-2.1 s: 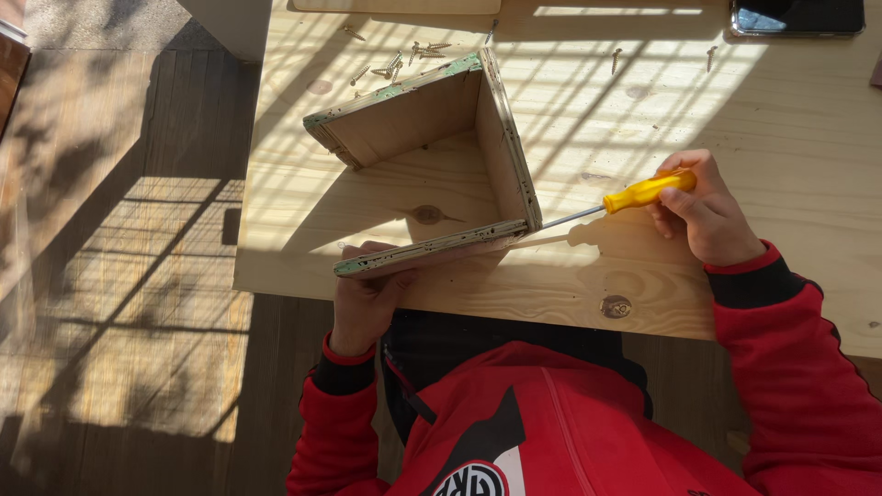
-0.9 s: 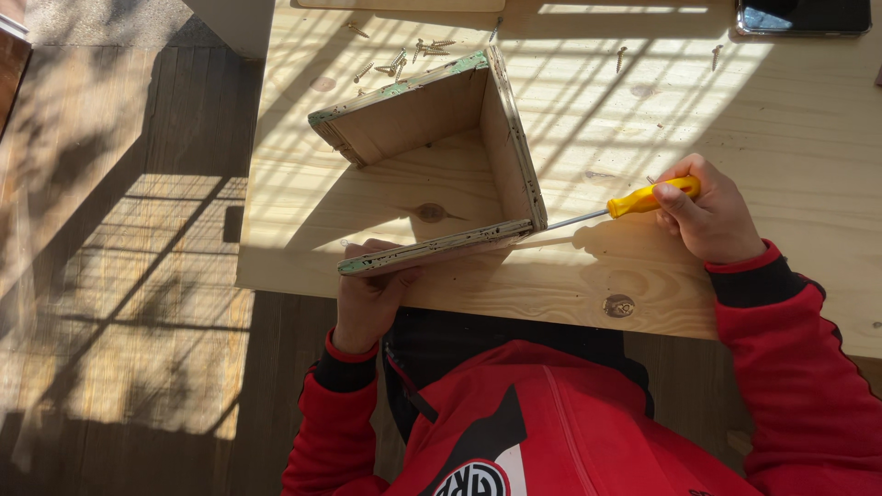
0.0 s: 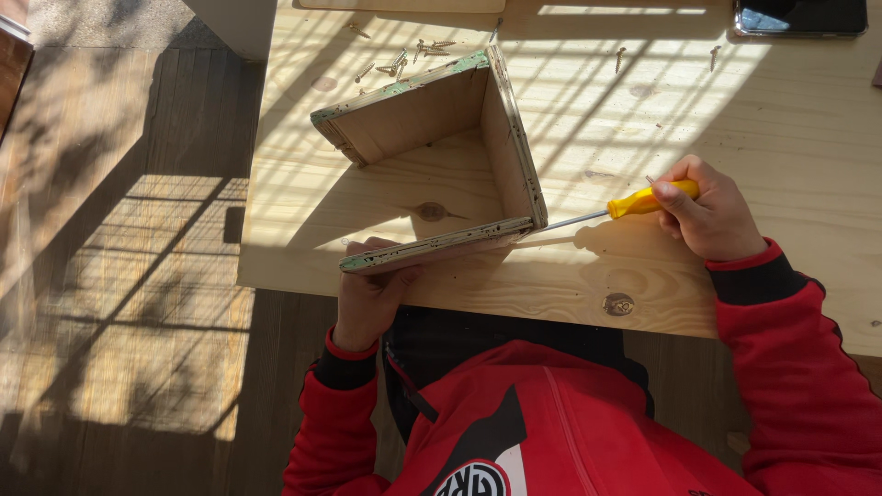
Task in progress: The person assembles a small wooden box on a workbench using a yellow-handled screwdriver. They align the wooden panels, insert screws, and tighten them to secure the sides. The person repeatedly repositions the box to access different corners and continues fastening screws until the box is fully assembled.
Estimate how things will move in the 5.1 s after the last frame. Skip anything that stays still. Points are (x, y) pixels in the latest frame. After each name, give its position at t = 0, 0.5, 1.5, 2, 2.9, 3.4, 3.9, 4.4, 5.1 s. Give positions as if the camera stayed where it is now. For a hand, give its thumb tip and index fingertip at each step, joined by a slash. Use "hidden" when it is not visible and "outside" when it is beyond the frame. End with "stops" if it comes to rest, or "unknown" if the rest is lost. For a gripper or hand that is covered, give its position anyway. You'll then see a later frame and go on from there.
yellow-handled screwdriver: (626, 205) (627, 209) (645, 204) (624, 172) stops
three-sided wooden box frame: (436, 165) (438, 168) (438, 161) (441, 162) (441, 166) (436, 164) (438, 166) (440, 186) (390, 144)
square wooden side panel: hidden hidden hidden hidden outside outside outside (724, 194) (707, 185)
left hand: (416, 269)/(406, 253) (416, 271)/(403, 255) (417, 272)/(387, 241) (416, 278)/(389, 240) (357, 292)/(391, 246) (349, 283)/(385, 246) (307, 247)/(334, 222) (503, 111)/(515, 108) (374, 65)/(330, 52)
right hand: (658, 181)/(668, 191) (656, 193)/(666, 196) (689, 167)/(684, 187) (647, 186)/(661, 165) outside outside outside (813, 193)/(831, 180) (777, 223)/(795, 213)

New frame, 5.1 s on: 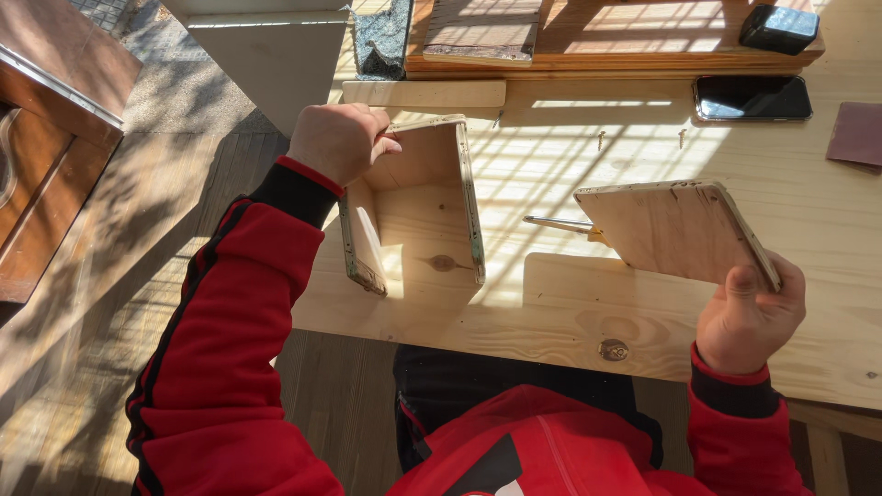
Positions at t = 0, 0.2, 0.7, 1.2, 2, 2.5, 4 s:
three-sided wooden box frame: (411, 204) (423, 193) (458, 208) (459, 219) (457, 233) (460, 218) (463, 215)
square wooden side panel: (675, 234) (667, 256) (592, 257) (549, 236) (571, 225) (556, 216) (543, 211)
left hand: (400, 144)/(367, 135) (389, 139)/(357, 138) (405, 187)/(372, 208) (430, 183)/(388, 169) (513, 202)/(524, 125) (519, 168)/(520, 144) (531, 149)/(568, 128)
right hand: (740, 266)/(759, 259) (714, 302)/(743, 302) (584, 299)/(586, 282) (525, 302)/(566, 226) (564, 271)/(593, 223) (524, 283)/(566, 209) (507, 289)/(546, 198)

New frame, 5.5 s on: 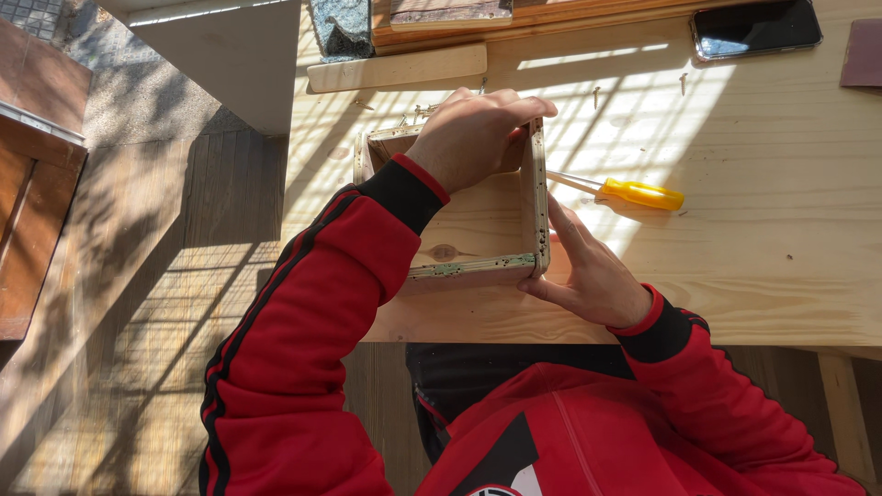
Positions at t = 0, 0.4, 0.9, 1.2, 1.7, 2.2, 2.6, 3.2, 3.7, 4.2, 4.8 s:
small metal screw: (682, 83) (682, 83) (681, 84) (683, 86) (677, 85) (670, 83) (561, 109) (550, 119) stops
left hand: (520, 133)/(546, 110) (517, 141)/(545, 107) (518, 135)/(545, 108) (506, 128)/(546, 109) (519, 127)/(544, 107) (515, 127)/(543, 105) (522, 132)/(551, 103) (520, 134)/(548, 104) (519, 132)/(537, 103) (522, 132)/(530, 108) (524, 132)/(526, 113)
right hand: (521, 284)/(542, 188) (592, 253)/(586, 193) (679, 90)/(677, 80) (698, 96)/(688, 74) (681, 90)/(672, 93) (673, 86)/(667, 59) (575, 102)/(578, 89) (562, 114)/(567, 116) (550, 115)/(558, 118) (546, 113)/(558, 111) (554, 103)/(550, 110)

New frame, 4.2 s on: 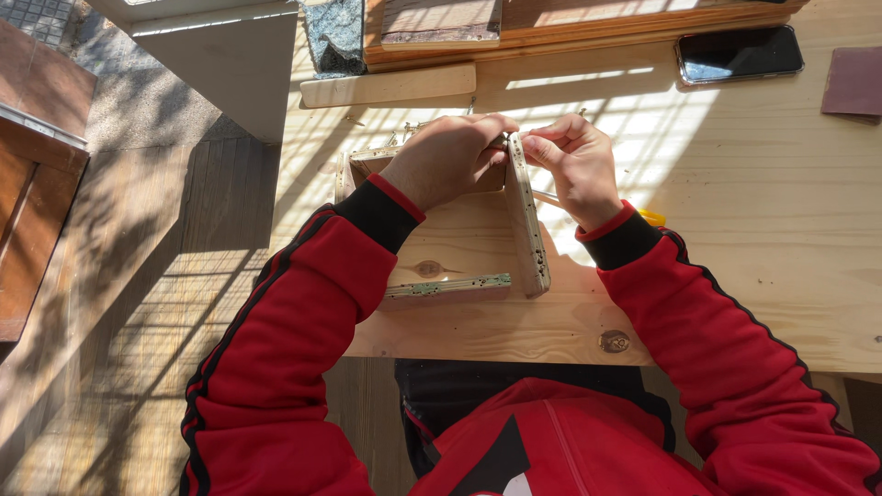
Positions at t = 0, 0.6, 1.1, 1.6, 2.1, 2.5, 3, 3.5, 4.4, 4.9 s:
left hand: (501, 155)/(509, 132) (502, 156)/(505, 136) (502, 155)/(503, 138) (505, 157)/(504, 138) (500, 156)/(501, 136) (501, 159)/(503, 138) (503, 158)/(500, 142) (507, 157)/(501, 147) (503, 160)/(517, 129) (506, 165)/(506, 152)
right hand: (527, 136)/(539, 134) (534, 127)/(531, 133) (542, 124)/(514, 141) (541, 130)/(522, 143) (525, 138)/(517, 147) (523, 138)/(527, 147) (522, 141)/(532, 152) (519, 142)/(535, 156) (526, 151)/(523, 161) (523, 152)/(519, 162)

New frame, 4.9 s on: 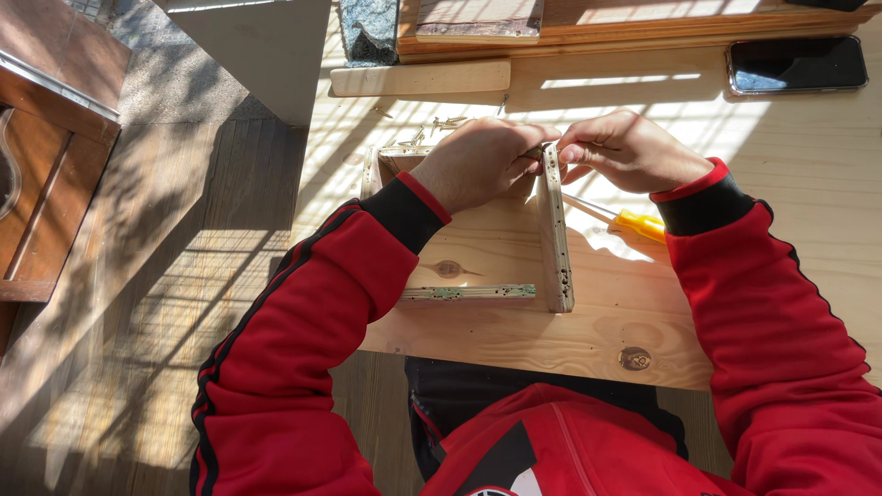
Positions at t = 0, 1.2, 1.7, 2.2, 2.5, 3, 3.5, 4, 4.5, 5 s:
yellow-handled screwdriver: (624, 219) (624, 219) (624, 219) (624, 219) (631, 219) (694, 159) (688, 153) (696, 141) (699, 138) (690, 141)
left hand: (542, 166)/(542, 153) (547, 141)/(537, 153) (551, 143)/(557, 148) (552, 144)/(563, 145) (555, 147)/(556, 151) (556, 148)/(553, 153) (555, 147)/(543, 160) (554, 148)/(546, 160) (555, 148)/(549, 157) (555, 148)/(536, 162)
right hand: (560, 154)/(554, 164) (558, 179)/(536, 161) (552, 159)/(527, 157) (567, 181)/(563, 177) (630, 244)/(644, 205) (696, 164)/(696, 147) (690, 157)/(692, 140) (708, 134)/(699, 120) (780, 114)/(782, 110) (755, 145)/(772, 118)

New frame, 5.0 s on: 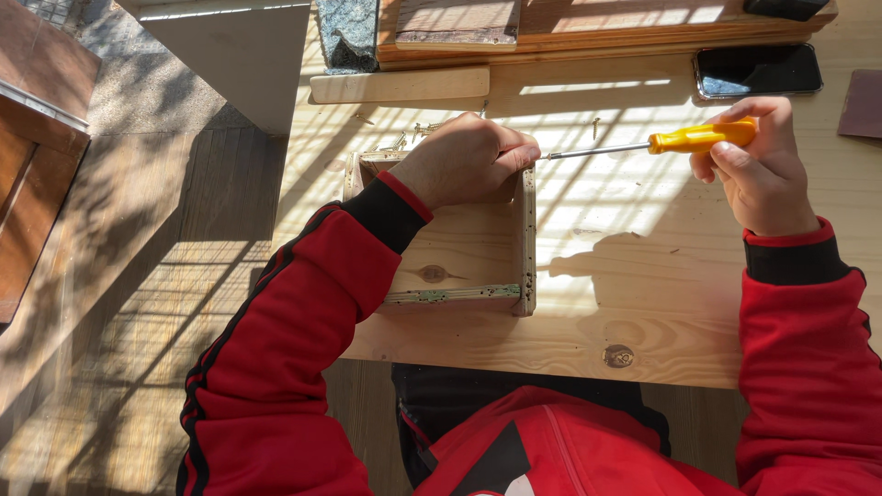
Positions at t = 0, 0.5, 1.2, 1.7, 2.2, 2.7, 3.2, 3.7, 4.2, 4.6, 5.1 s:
yellow-handled screwdriver: (660, 143) (662, 150) (666, 159) (665, 155) (663, 161) (660, 162) stops
left hand: (532, 151)/(515, 166) (531, 154)/(525, 165) (503, 173)/(493, 163) stops
right hand: (721, 147)/(735, 122) (744, 126)/(731, 136) (735, 150)/(727, 154) (751, 138)/(737, 142) (745, 144)/(738, 153) (749, 145)/(732, 153) (727, 155)/(725, 164) (736, 154)/(725, 159) (719, 161)/(720, 170) (721, 155)/(726, 141) (710, 161)/(732, 143)

